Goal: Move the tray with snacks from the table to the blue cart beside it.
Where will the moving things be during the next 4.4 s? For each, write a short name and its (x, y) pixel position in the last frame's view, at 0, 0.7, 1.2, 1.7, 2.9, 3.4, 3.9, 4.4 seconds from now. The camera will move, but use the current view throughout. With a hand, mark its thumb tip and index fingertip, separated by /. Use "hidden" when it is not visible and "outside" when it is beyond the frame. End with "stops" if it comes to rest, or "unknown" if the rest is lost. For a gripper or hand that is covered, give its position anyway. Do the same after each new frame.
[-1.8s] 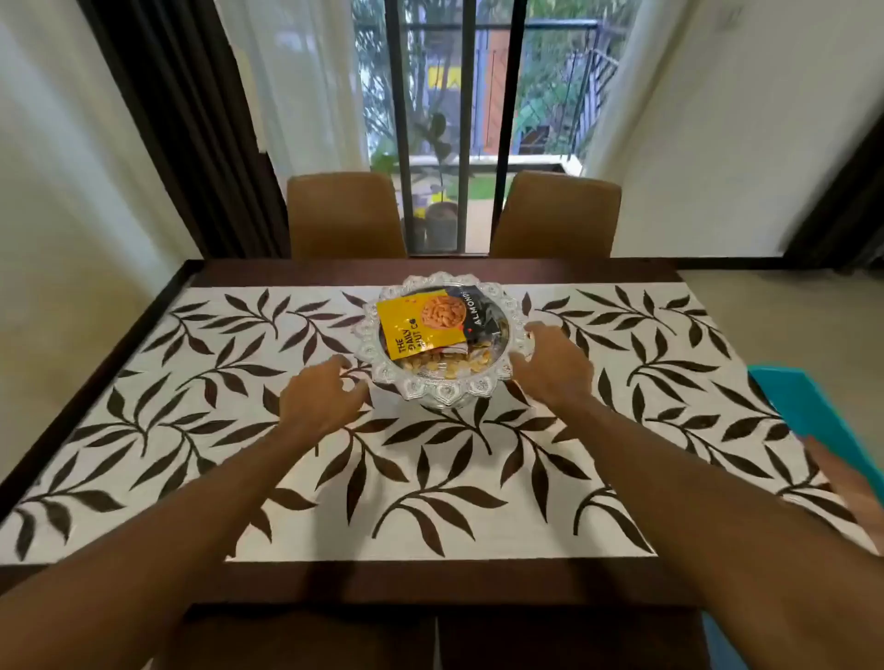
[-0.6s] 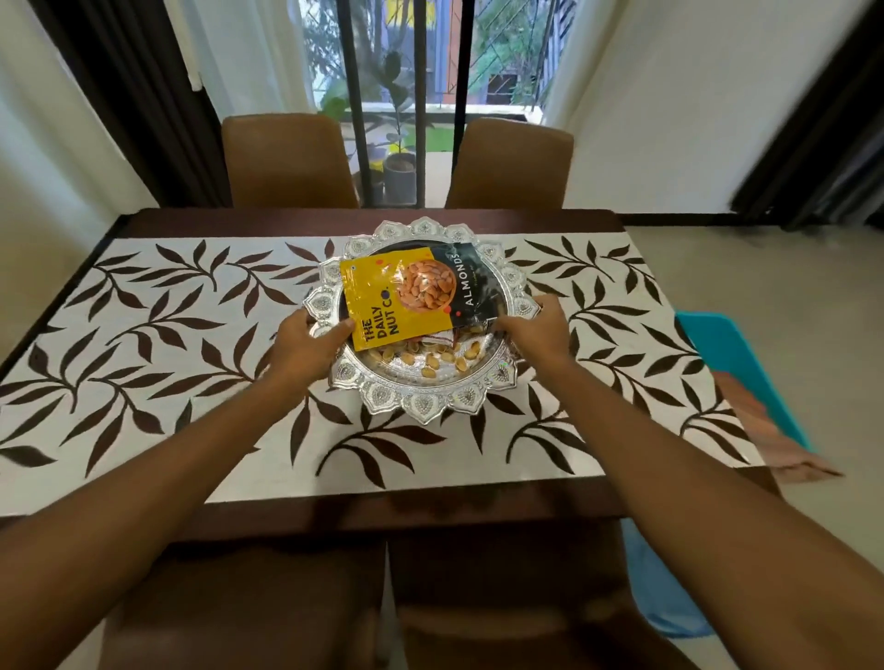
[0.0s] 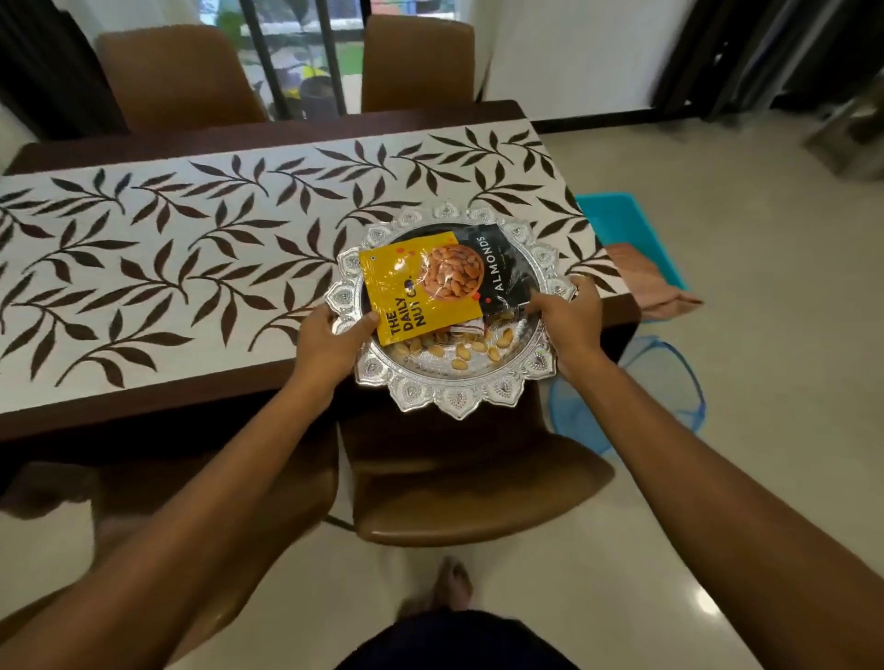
silver tray with snacks: (450, 307) (711, 398) (848, 441) (869, 341) (682, 173) (617, 181) (611, 182) (601, 194)
left hand: (375, 314)/(364, 301) (634, 394)/(613, 364) (776, 431)/(742, 395) (806, 333)/(780, 312) (675, 202)/(653, 208) (625, 215)/(615, 218) (625, 206)/(610, 221) (614, 222)/(599, 237)
right hand: (527, 308)/(551, 280) (802, 428)/(823, 422) outside outside (703, 156)/(691, 147) (622, 159)/(599, 153) (609, 169)/(594, 160) (605, 172)/(589, 170)

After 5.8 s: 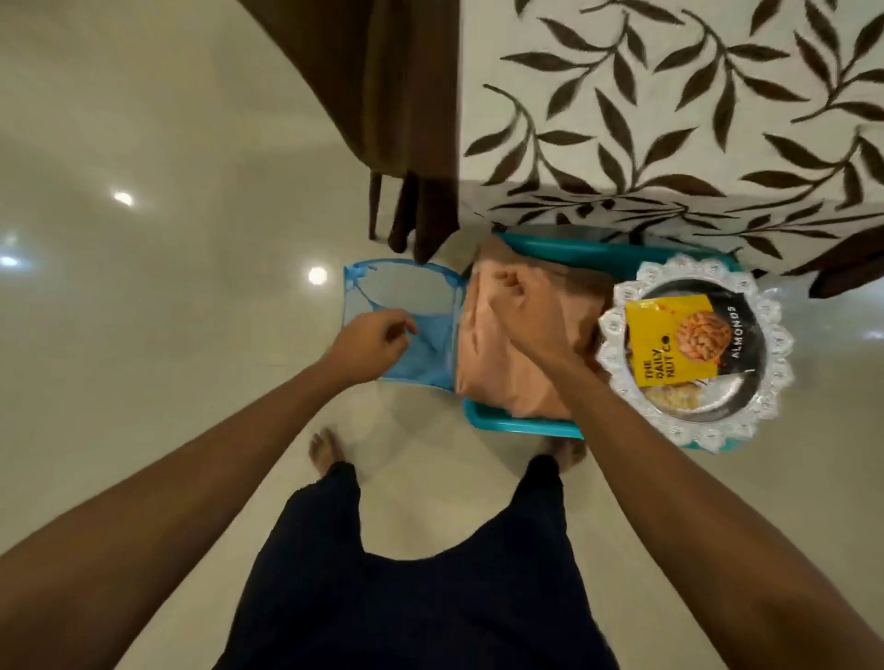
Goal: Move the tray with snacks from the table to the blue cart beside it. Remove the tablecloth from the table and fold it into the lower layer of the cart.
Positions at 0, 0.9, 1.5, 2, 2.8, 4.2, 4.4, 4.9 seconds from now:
left hand: (400, 342)/(410, 336) outside outside outside outside outside outside outside
right hand: (498, 297)/(496, 285) (448, 8)/(532, 13) outside outside outside outside outside outside

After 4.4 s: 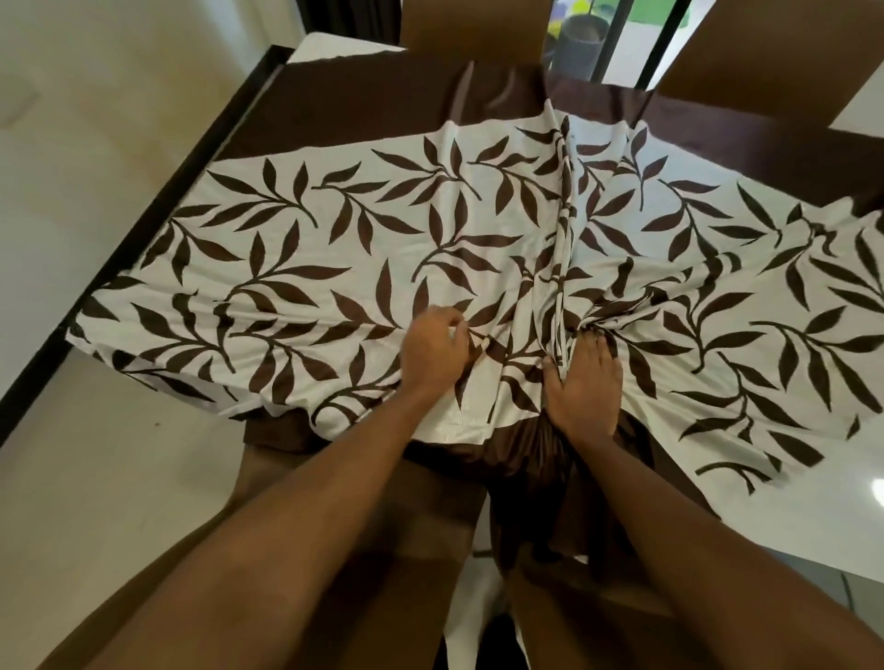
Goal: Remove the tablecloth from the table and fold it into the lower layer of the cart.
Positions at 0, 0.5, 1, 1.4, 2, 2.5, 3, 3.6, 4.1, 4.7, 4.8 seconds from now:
white and brown leaf-patterned tablecloth: (490, 269) (490, 269) (490, 269) (490, 269) (490, 269) (490, 269) (490, 269) (490, 269) (562, 276) (567, 276) (559, 278)
left hand: (461, 324)/(460, 323) (292, 344)/(297, 345) (215, 379)/(217, 382) (371, 387)/(371, 395) (332, 344)/(338, 339) (502, 377)/(509, 362) (487, 312)/(461, 297) (550, 381)/(506, 322) (600, 286)/(628, 248) (579, 444)/(574, 398) (585, 414)/(569, 372)
right hand: (548, 357)/(588, 335) (493, 352)/(550, 325) (301, 350)/(353, 307) (340, 357)/(351, 303) (496, 384)/(478, 351) (549, 376)/(566, 325) (537, 379)/(522, 338) (554, 359)/(555, 361) (632, 338)/(643, 270) (717, 236)/(705, 228) (699, 228)/(708, 228)

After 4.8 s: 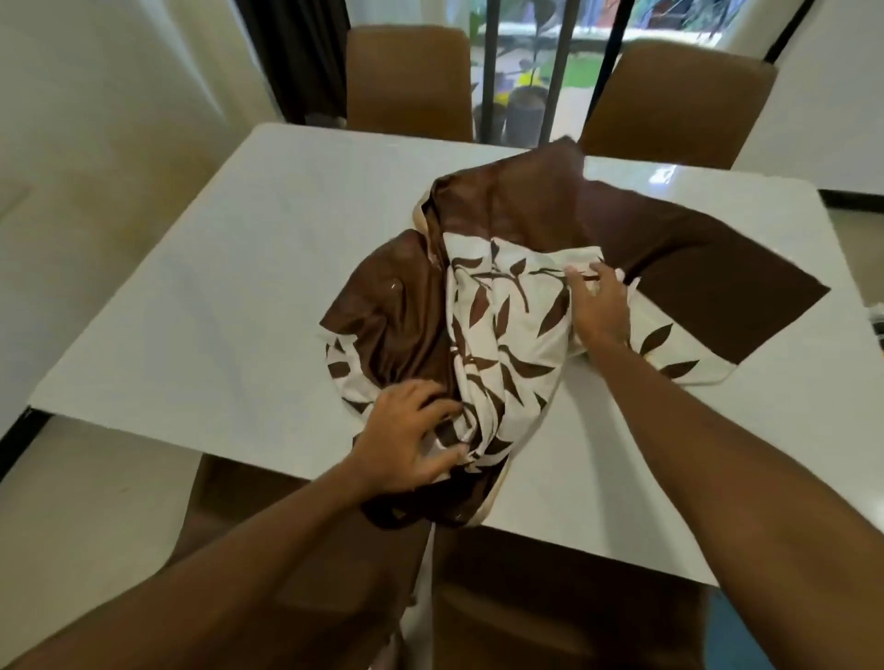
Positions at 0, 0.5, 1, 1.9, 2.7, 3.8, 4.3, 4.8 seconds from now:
white and brown leaf-patterned tablecloth: (511, 318) (459, 339) (454, 365) (460, 371) (452, 428) (441, 468) (684, 632) outside
left hand: (466, 447)/(457, 408) (468, 382)/(393, 321) (392, 371)/(374, 348) (367, 342)/(359, 361) (463, 427)/(472, 380) (423, 470)/(452, 417) (744, 635)/(792, 567) outside
right hand: (571, 267)/(591, 265) (450, 315)/(446, 289) (562, 362)/(560, 358) (397, 422)/(455, 344) (463, 418)/(456, 341) (449, 481)/(464, 454) (762, 640)/(765, 546) outside

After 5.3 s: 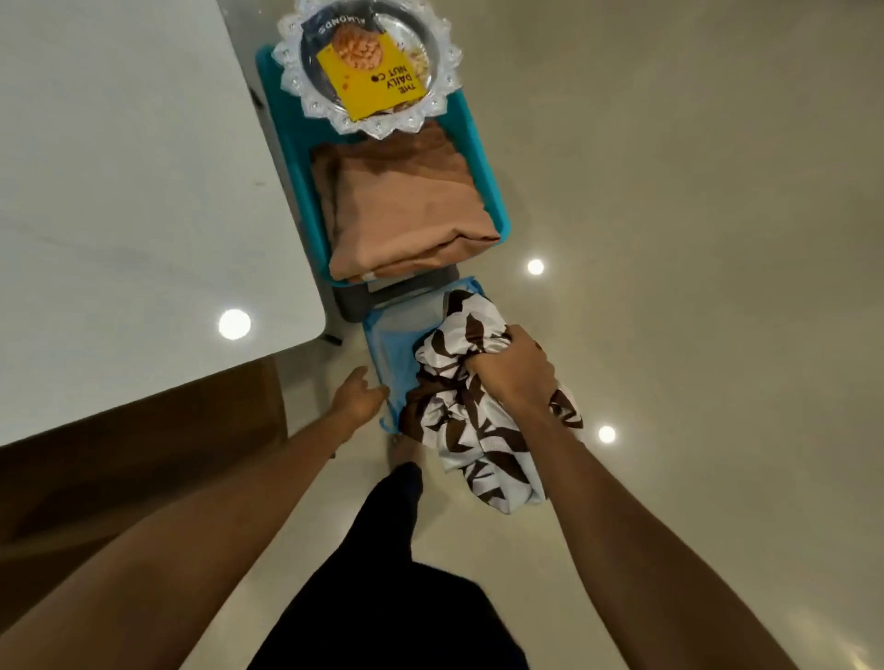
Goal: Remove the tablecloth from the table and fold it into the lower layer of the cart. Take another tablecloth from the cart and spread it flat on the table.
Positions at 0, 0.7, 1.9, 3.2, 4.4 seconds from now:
white and brown leaf-patterned tablecloth: (483, 401) (422, 362) stops
peach tablecloth with white stripe: (403, 204) (403, 204) (411, 187) outside outside
left hand: (386, 386)/(361, 369) (376, 385)/(377, 375) (398, 275)/(388, 226) unknown
right hand: (470, 341)/(492, 337) (426, 363)/(432, 357) (457, 247)/(439, 221) outside outside

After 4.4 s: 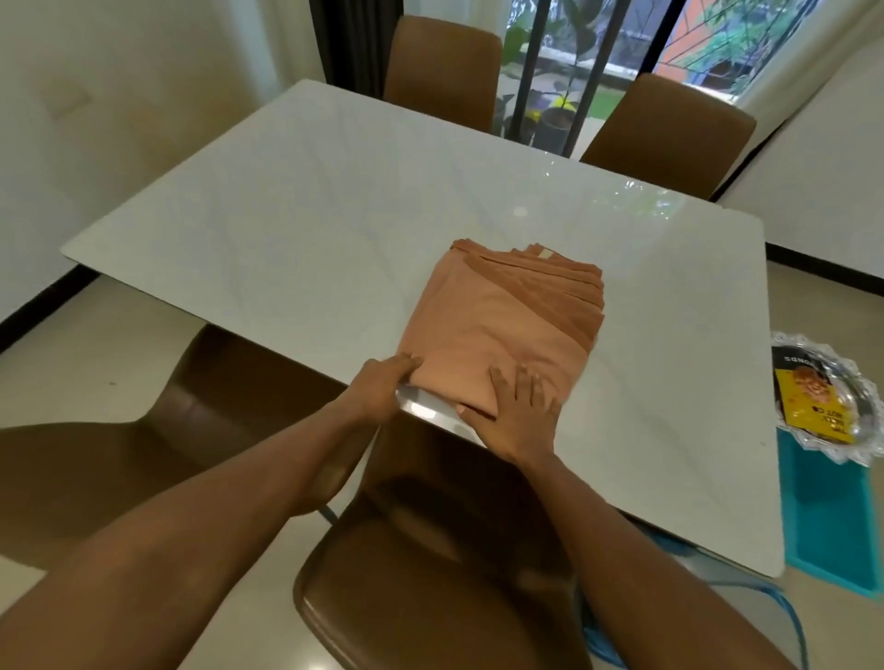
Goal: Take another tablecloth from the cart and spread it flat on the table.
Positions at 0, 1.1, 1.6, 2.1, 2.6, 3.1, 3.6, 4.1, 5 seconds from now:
peach tablecloth with white stripe: (500, 329) (357, 228) (392, 226) (422, 272) (396, 262) (373, 285) (346, 264) (343, 261) (390, 288)
left hand: (401, 389)/(418, 356) (275, 186)/(270, 192) (492, 236)/(472, 242) (397, 276)/(395, 261) (383, 276)/(373, 281) (298, 247)/(282, 241) (304, 228)/(299, 235) (415, 235)/(405, 233) (441, 279)/(440, 253)
right hand: (462, 407)/(497, 362) (298, 271)/(335, 246) (362, 328)/(375, 322) (421, 310)/(447, 302) (407, 239)/(427, 243) (344, 271)/(378, 259) (309, 203)/(337, 205) (438, 186)/(442, 190) (462, 281)/(469, 270)

